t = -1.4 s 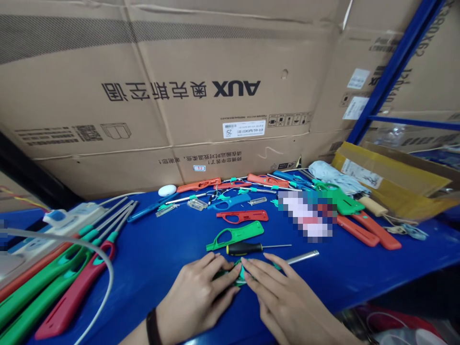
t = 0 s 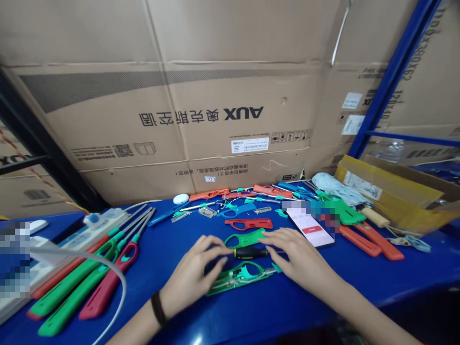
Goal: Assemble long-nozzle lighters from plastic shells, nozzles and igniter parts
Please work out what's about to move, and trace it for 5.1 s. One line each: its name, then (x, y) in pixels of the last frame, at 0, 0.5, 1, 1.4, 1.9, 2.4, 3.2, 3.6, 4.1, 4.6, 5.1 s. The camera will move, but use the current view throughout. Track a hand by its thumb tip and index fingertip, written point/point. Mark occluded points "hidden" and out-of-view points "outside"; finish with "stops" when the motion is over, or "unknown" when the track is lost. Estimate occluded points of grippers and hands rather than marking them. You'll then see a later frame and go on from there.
green long-nozzle lighter body: (243, 276) (243, 276) (243, 276) (243, 276) (243, 276) (243, 276) (243, 276) (243, 276) (252, 277) (246, 275) (246, 275)
green plastic shell half: (247, 239) (236, 242) (235, 228) (235, 228) (247, 222) (248, 237) (249, 284) (244, 283) (245, 275) (238, 263) (246, 265)
left hand: (224, 263)/(235, 252) (209, 247)/(216, 247) (204, 241)/(209, 238) (227, 233)/(226, 228) (230, 237)/(236, 222) (233, 217)/(248, 206) (238, 279)/(243, 252) (235, 279)/(239, 257) (233, 278)/(236, 262) (236, 274)/(235, 247) (248, 279)/(247, 249)
right hand: (270, 250)/(257, 245) (296, 248)/(281, 244) (299, 276)/(283, 272) (310, 296)/(299, 284) (305, 319)/(293, 306) (316, 311)/(307, 290) (278, 261)/(276, 262) (273, 264)/(272, 268) (275, 275)/(272, 270) (258, 277)/(256, 274) (257, 277)/(257, 279)

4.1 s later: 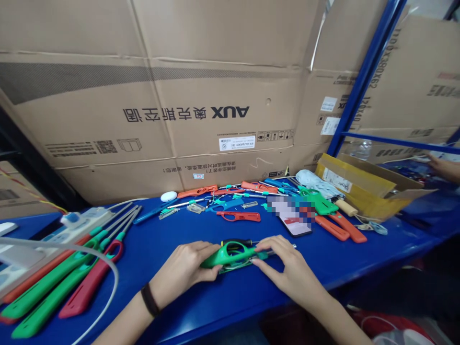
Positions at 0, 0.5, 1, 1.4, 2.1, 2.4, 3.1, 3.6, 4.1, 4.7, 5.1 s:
green plastic shell half: (225, 255) (220, 245) (227, 247) (226, 247) (228, 245) (229, 247) (230, 247) (233, 247) (233, 250) (231, 250) (225, 256)
left hand: (220, 266)/(223, 253) (222, 262)/(222, 238) (233, 266)/(233, 240) (231, 264)/(233, 243) (230, 264)/(235, 241) (228, 265)/(237, 241) (223, 265)/(237, 240) (220, 267)/(239, 240) (222, 263)/(238, 237) (227, 257)/(234, 236) (225, 262)/(229, 245)
right hand: (257, 260)/(255, 256) (243, 264)/(241, 261) (242, 265)/(242, 266) (243, 263)/(242, 265) (247, 265)/(239, 268) (247, 266)/(239, 267) (249, 267)/(241, 268) (248, 269)/(243, 272) (257, 272)/(247, 272) (270, 264)/(261, 264) (250, 255)/(244, 249)

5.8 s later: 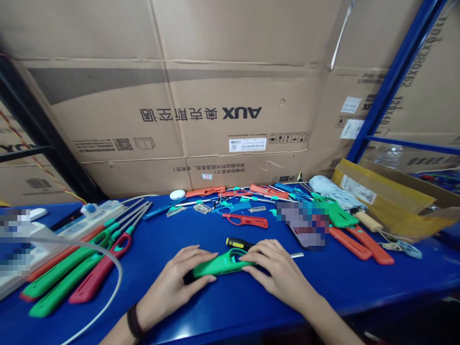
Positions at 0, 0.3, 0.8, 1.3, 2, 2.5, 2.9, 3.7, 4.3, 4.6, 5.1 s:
right hand: (246, 269)/(240, 263) (247, 270)/(241, 265) (247, 271)/(240, 267) (287, 217)/(289, 208) (251, 272)/(243, 266) (252, 273)/(246, 272) (256, 280)/(242, 269) (308, 238)/(318, 235) (305, 235)/(322, 230) (265, 275)/(262, 267) (249, 276)/(244, 271)

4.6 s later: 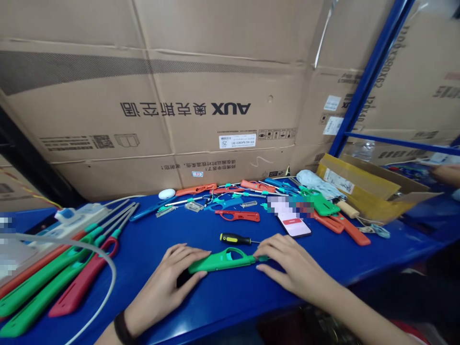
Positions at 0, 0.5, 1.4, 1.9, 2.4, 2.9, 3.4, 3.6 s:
right hand: (259, 266)/(255, 258) (244, 268)/(239, 264) (244, 260)/(238, 258) (246, 262)/(240, 263) (240, 269)/(234, 257) (241, 271)/(240, 267) (244, 269)/(237, 269) (243, 265)/(234, 259)

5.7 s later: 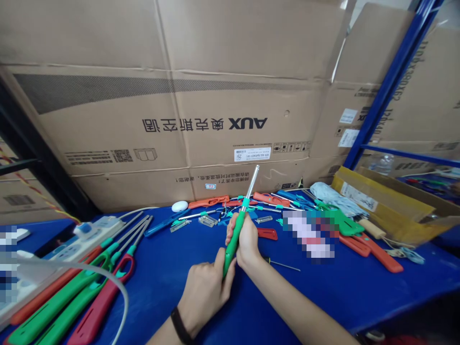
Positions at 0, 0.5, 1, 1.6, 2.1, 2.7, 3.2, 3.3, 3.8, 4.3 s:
green long-nozzle lighter body: (238, 228) (230, 228) (229, 231) (227, 229) (231, 226) (223, 215) (253, 201) (249, 203) (252, 204) (248, 208)
green plastic shell half: (233, 243) (226, 242) (224, 246) (223, 242) (225, 240) (221, 233) (254, 220) (251, 222) (255, 224) (253, 227)
left hand: (232, 261)/(229, 260) (230, 254)/(233, 263) (227, 254)/(229, 274) (228, 249)/(229, 264) (233, 252)/(228, 255) (222, 262)/(213, 244) (221, 257)/(216, 244) (212, 251)/(207, 239) (213, 250)/(214, 243) (214, 247)/(215, 244)
right hand: (240, 209)/(233, 222) (240, 199)/(235, 200) (237, 206)/(230, 209) (236, 206)/(230, 207) (236, 214)/(240, 215) (213, 260)/(224, 236) (258, 235)/(248, 234) (255, 234)/(248, 236) (249, 234)/(251, 240) (246, 247)/(247, 246)

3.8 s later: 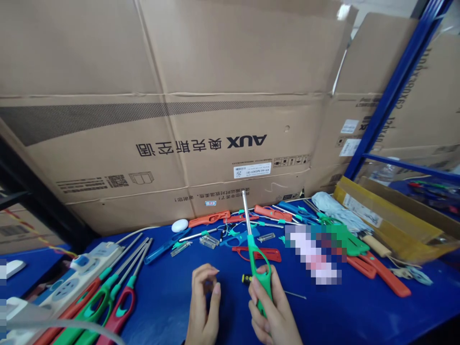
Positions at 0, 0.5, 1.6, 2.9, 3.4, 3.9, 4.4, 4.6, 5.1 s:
green long-nozzle lighter body: (257, 263) (254, 270) (252, 274) (225, 328) (254, 277) (254, 277) (254, 277) (254, 277) (243, 282)
green plastic shell half: (262, 281) (260, 287) (257, 290) (213, 335) (238, 279) (238, 279) (238, 279) (238, 279) (228, 281)
black and yellow screwdriver: (249, 281) (249, 281) (249, 281) (288, 255) (328, 252) (271, 275) (263, 282) stops
left hand: (217, 284)/(217, 275) (218, 285)/(219, 277) (221, 288)/(225, 277) (229, 311)/(226, 321) (249, 241)/(250, 238) (250, 234)/(247, 237) (207, 268)/(204, 277) (199, 273)/(199, 285) (196, 274)/(201, 282)
right hand: (254, 274)/(255, 273) (251, 291)/(251, 280) (246, 296)/(249, 277) (283, 255)/(279, 245) (319, 251)/(328, 240) (265, 280)/(257, 261) (262, 283)/(248, 272) stops

